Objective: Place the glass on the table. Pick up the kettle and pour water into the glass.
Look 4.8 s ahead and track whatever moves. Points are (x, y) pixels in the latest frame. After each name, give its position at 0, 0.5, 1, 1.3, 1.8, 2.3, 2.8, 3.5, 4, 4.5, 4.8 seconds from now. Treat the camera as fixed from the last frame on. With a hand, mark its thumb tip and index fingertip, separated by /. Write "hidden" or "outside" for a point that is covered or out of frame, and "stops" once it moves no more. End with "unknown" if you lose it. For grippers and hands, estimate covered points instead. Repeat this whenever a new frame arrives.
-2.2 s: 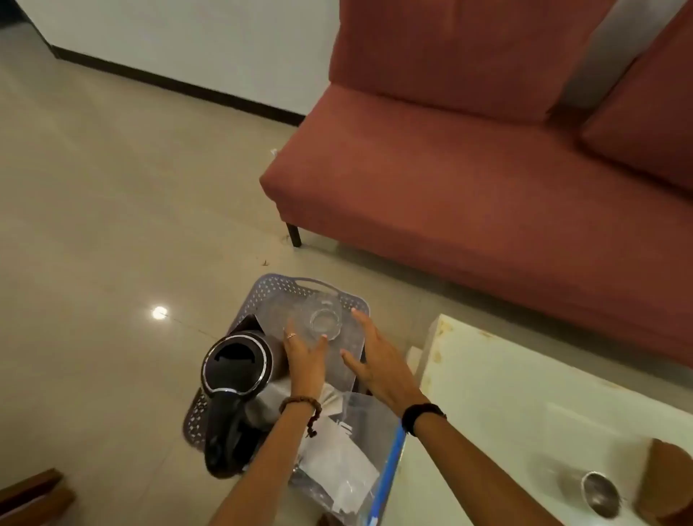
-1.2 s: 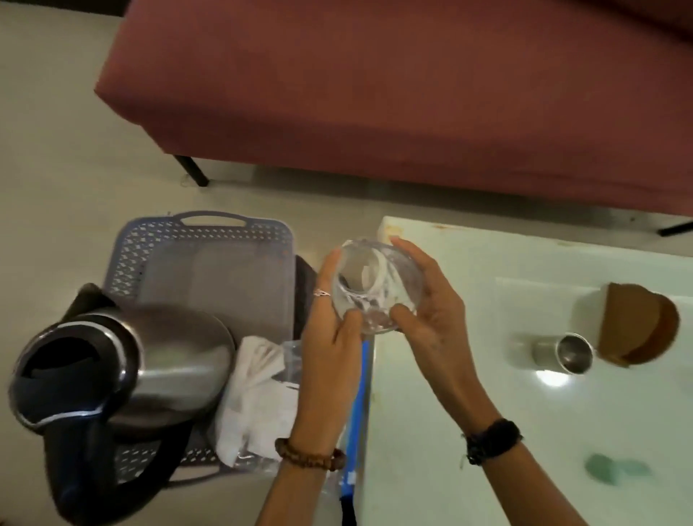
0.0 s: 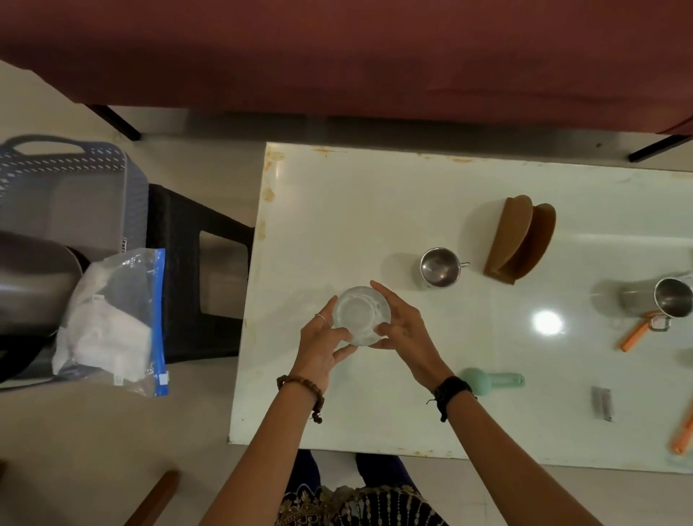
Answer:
clear drinking glass: (361, 316) (330, 328) stops
steel electric kettle with black handle: (35, 293) (35, 293) (35, 293) (35, 293) outside outside (239, 310) (461, 391) (427, 405) (415, 400) (416, 404)
left hand: (354, 337)/(344, 298) (310, 352)/(304, 331) outside outside outside outside (150, 396)/(131, 371) (340, 318)/(336, 288) (310, 344)/(304, 315) (308, 346)/(303, 322) (309, 347)/(303, 324)
right hand: (377, 330)/(370, 283) (363, 337)/(373, 299) outside outside outside outside unknown

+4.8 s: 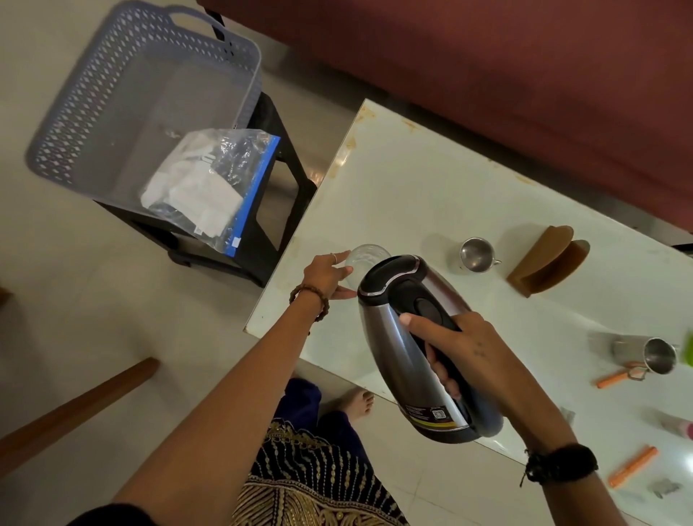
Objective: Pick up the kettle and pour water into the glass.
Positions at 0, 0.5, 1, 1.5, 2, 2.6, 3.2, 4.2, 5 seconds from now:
steel electric kettle with black handle: (423, 347) (430, 350) (439, 356) (440, 358) (442, 360) (438, 363) (443, 363) (450, 360) (449, 359)
right hand: (398, 314)/(428, 362) (408, 318)/(434, 369) (419, 329)/(445, 383) (421, 331)/(452, 391) (415, 331)/(447, 391) (406, 326)/(440, 386) (412, 327)/(445, 391) (427, 322)/(447, 373) (422, 317)/(447, 373)

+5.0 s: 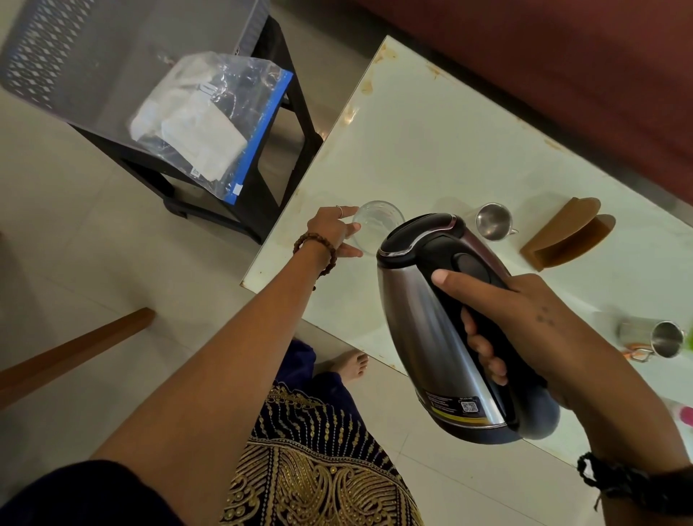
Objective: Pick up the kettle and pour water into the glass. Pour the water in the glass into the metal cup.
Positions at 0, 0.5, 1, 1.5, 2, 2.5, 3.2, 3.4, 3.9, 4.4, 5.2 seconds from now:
steel electric kettle with black handle: (460, 326) (461, 326) (462, 325) (460, 324) (462, 317) (462, 316) (441, 328) (443, 328) (332, 181) (196, 22) (228, 74)
left hand: (358, 227)/(355, 211) (358, 229)/(355, 211) (358, 229)/(354, 212) (357, 229)/(354, 212) (357, 228)/(354, 211) (356, 226)/(353, 209) (356, 226)/(353, 209) (353, 229)/(346, 209) (135, 143)/(151, 125) outside (14, 64)/(20, 52)
right hand: (441, 277)/(464, 339) (441, 279)/(464, 341) (440, 286)/(464, 346) (427, 278)/(453, 335) (434, 268)/(456, 323) (435, 271)/(455, 325) (418, 279)/(432, 338) (418, 288)/(426, 362) outside/(26, 153) outside outside

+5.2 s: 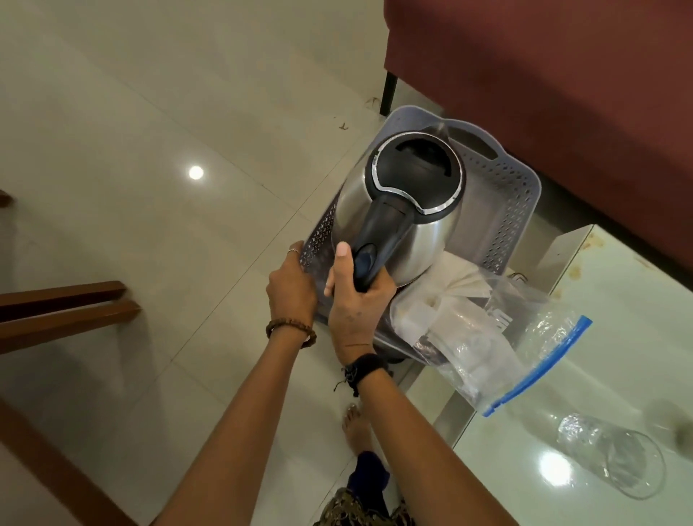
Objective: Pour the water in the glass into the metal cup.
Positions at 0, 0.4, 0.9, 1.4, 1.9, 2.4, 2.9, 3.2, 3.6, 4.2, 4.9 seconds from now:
clear drinking glass: (612, 453) (612, 453) (612, 453) (621, 460) (644, 481) outside outside outside outside outside outside
steel electric kettle with black handle: (398, 212) (398, 217) (386, 223) stops
left hand: (304, 255)/(302, 238) (316, 276)/(299, 255) (510, 476)/(517, 469) (606, 491)/(628, 431) (602, 495)/(645, 450) outside outside outside outside outside outside
right hand: (338, 245)/(332, 275) (322, 289)/(331, 271) (682, 502)/outside (627, 514)/(655, 463) (621, 507)/(669, 454) outside outside outside outside outside outside

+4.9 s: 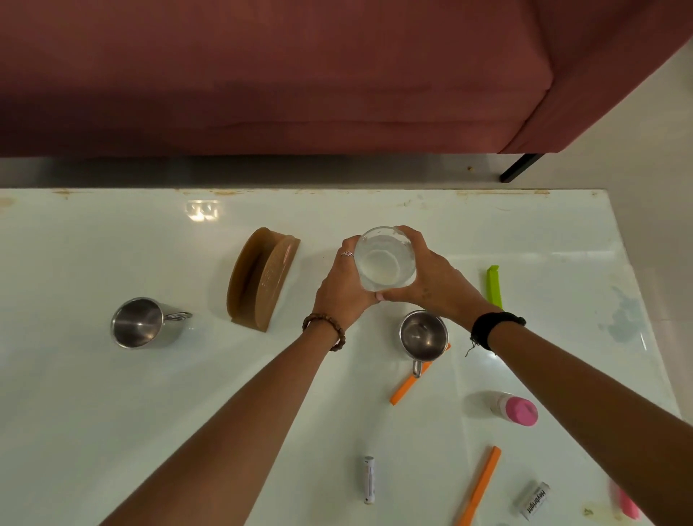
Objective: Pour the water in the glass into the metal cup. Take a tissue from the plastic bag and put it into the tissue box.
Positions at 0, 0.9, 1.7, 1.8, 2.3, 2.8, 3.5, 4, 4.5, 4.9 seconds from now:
clear drinking glass: (384, 259) hidden hidden hidden hidden (360, 270) stops
left hand: (398, 291)/(368, 238) outside outside outside outside outside outside (34, 479)/(19, 496) (38, 497)/(23, 502) (33, 492)/(19, 497)
right hand: (372, 294)/(393, 228) outside outside outside outside outside outside (42, 511)/(36, 499) (29, 520)/(27, 504) (20, 509)/(21, 497)

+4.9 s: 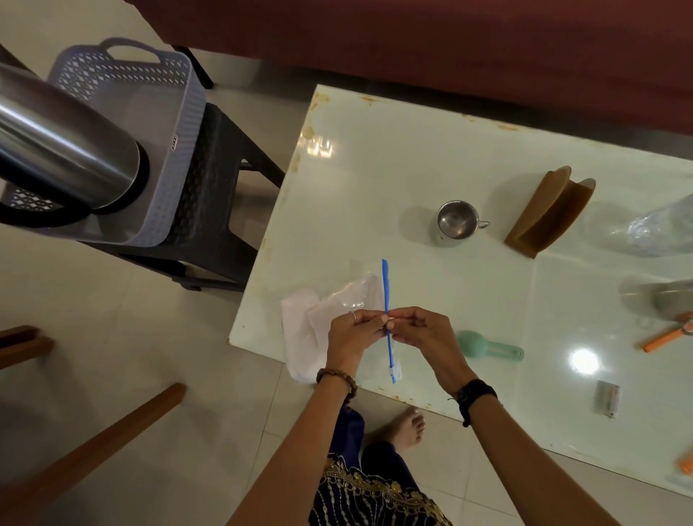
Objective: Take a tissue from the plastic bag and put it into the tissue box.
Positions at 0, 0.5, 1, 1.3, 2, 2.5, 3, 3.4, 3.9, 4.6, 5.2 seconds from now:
clear plastic bag with blue zipper: (338, 325) (346, 323) (342, 320) (337, 311) (315, 322) stops
white paper tissue: hidden hidden hidden (422, 276) (422, 295) (433, 300) (440, 302) (436, 309) (421, 287) (443, 271) (520, 238)
left hand: (388, 317)/(390, 316) (376, 314)/(372, 316) (379, 309)/(378, 307) (367, 294)/(365, 286) (393, 260)/(426, 258) (420, 275)/(451, 277) (361, 266)/(410, 263) (377, 269)/(424, 269) (409, 258)/(434, 235) (442, 239)/(457, 239) (532, 214)/(547, 182)
right hand: (389, 324)/(385, 317) (427, 322)/(416, 316) (388, 308)/(401, 304) (429, 289)/(435, 292) (444, 338)/(433, 303) (431, 312)/(435, 280) (471, 291)/(467, 271) (483, 298)/(461, 276) (444, 324)/(422, 302) (471, 285)/(470, 272) (528, 285)/(527, 270)

